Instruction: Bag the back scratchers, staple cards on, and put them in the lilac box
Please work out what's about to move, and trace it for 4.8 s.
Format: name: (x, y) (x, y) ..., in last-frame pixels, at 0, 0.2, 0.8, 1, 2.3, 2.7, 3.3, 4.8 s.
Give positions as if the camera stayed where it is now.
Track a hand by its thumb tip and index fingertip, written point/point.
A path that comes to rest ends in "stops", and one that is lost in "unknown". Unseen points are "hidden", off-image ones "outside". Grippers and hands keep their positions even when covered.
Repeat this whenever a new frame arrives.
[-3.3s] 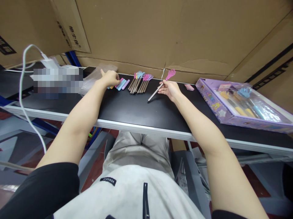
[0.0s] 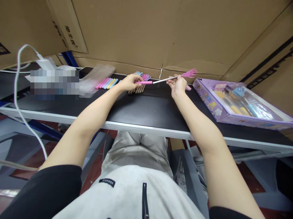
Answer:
telescopic back scratcher with pink claw: (174, 78) (172, 78) (170, 74) (169, 74) (164, 77) (160, 84) (159, 87) (159, 87)
pink handle grip: (145, 83) (146, 83) (146, 77) (145, 77) (154, 83) (157, 88) (160, 94) (160, 94)
left hand: (140, 86)/(143, 84) (143, 85)/(144, 84) (152, 76)/(141, 79) (152, 78)/(140, 80) (155, 85)/(158, 83) (155, 93)/(158, 90) (149, 87)/(152, 83) (125, 82)/(125, 82)
right hand: (175, 69)/(171, 72) (177, 70)/(172, 73) (176, 63)/(174, 73) (175, 63)/(173, 74) (160, 68)/(161, 78) (169, 83)/(172, 76) (166, 91)/(166, 89) (161, 92)/(156, 86)

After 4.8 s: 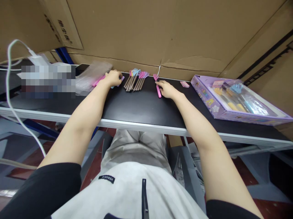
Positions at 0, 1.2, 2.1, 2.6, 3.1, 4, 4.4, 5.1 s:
telescopic back scratcher with pink claw: (157, 84) (173, 79) (156, 77) (155, 72) (156, 74) (160, 71) (164, 71) (165, 73)
pink handle grip: (159, 91) (148, 82) (142, 78) (140, 76) (142, 77) (143, 76) (123, 71) (127, 73)
left hand: (123, 79)/(122, 79) (148, 82)/(146, 83) (142, 78)/(142, 79) (140, 77)/(141, 78) (143, 79)/(143, 79) (144, 77)/(143, 78) (126, 71)/(126, 72) (131, 73)/(132, 75)
right hand: (160, 89)/(154, 83) (156, 82)/(151, 82) (160, 77)/(155, 77) (157, 69)/(162, 64) (155, 69)/(155, 74) (166, 65)/(164, 69) (202, 61)/(194, 72) (191, 69)/(190, 72)

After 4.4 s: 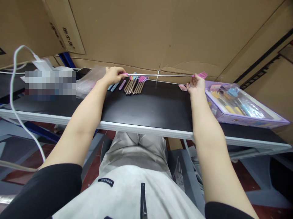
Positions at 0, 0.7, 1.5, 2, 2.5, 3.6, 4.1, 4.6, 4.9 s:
telescopic back scratcher with pink claw: (163, 75) (164, 77) (159, 75) (163, 76) (158, 76) (160, 70) (157, 78) (159, 80) (161, 86)
pink handle grip: (123, 75) (127, 76) (137, 79) (119, 75) (143, 80) (116, 66) (143, 80) (155, 90) (160, 95)
left hand: (126, 75)/(126, 76) (131, 77)/(131, 78) (140, 80)/(139, 82) (126, 72)/(121, 76) (146, 80)/(145, 82) (120, 66)/(119, 68) (145, 81)/(144, 83) (158, 86)/(156, 87) (162, 90)/(159, 90)
right hand: (199, 66)/(192, 76) (189, 74)/(187, 77) (173, 64)/(166, 73) (197, 75)/(198, 78) (165, 66)/(162, 75) (199, 67)/(193, 75) (157, 69)/(159, 80) (170, 90)/(171, 89) (168, 90)/(168, 91)

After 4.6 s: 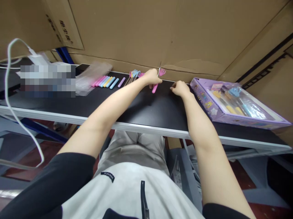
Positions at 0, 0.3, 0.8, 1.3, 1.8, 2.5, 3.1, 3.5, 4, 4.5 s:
telescopic back scratcher with pink claw: (159, 77) (161, 84) (162, 85) (162, 85) (162, 85) (162, 84) (164, 84) (164, 83) (164, 84) (164, 80)
pink handle grip: (155, 88) (160, 93) (163, 94) (163, 94) (163, 94) (167, 97) hidden hidden hidden hidden
clear plastic sleeve bag: hidden hidden hidden hidden hidden hidden (97, 70) (98, 69) (103, 54) (110, 32)
left hand: (158, 84)/(156, 85) (162, 88)/(159, 88) (146, 86)/(145, 86) (119, 69)/(112, 72) (115, 78)/(100, 75) (111, 76)/(91, 70) (104, 76)/(96, 74) (108, 72)/(103, 72) unknown
right hand: (170, 88)/(171, 87) (169, 89)/(168, 89) (167, 91)/(166, 91) (167, 91)/(166, 91) (156, 88)/(154, 89) (158, 92)/(156, 88) (160, 91)/(159, 87) (162, 92)/(160, 87) (162, 92)/(160, 87) (154, 89)/(150, 78)

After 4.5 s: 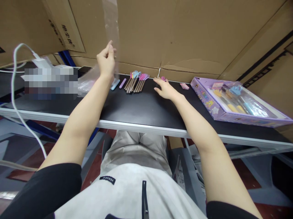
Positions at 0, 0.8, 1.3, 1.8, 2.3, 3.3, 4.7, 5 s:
clear plastic sleeve bag: (111, 35) (139, 74) (144, 65) (142, 74) (136, 73) (142, 75) (129, 77) (128, 79)
left hand: (109, 44)/(114, 43) (130, 60)/(135, 62) (144, 80)/(144, 60) (140, 75)/(141, 66) (130, 76)/(135, 66) (132, 83)/(131, 60) (148, 82)/(154, 81) (149, 84)/(154, 83)
right hand: (155, 89)/(151, 79) (149, 82)/(144, 77) (155, 69)/(152, 73) (158, 76)/(154, 77) (155, 79)/(155, 81) (156, 79)/(157, 79) (149, 82)/(155, 84) (146, 84)/(156, 86)

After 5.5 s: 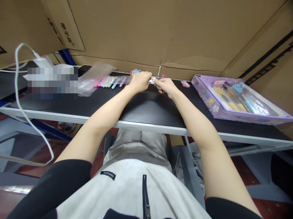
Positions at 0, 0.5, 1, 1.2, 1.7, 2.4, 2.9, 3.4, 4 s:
telescopic back scratcher with pink claw: (164, 77) (167, 84) (163, 82) (162, 75) (160, 80) (153, 82) (140, 83) (132, 82) (128, 82)
pink handle grip: hidden (169, 92) (171, 86) (172, 80) (174, 80) (164, 82) (155, 84) (151, 82) (151, 83)
left hand: (147, 81)/(151, 80) (139, 80)/(143, 79) (139, 80)/(141, 79) (138, 80)/(140, 78) (135, 80)/(138, 77) (142, 82)/(142, 78) (144, 84)/(147, 83) (143, 82)/(145, 81) (146, 82)/(148, 82)
right hand: (148, 78)/(158, 83) (164, 91)/(166, 89) (172, 89)/(172, 89) (172, 84)/(173, 82) (170, 82)/(174, 80) (163, 85)/(164, 83) (154, 87)/(157, 85) (152, 84)/(158, 84) (148, 84)/(155, 83)

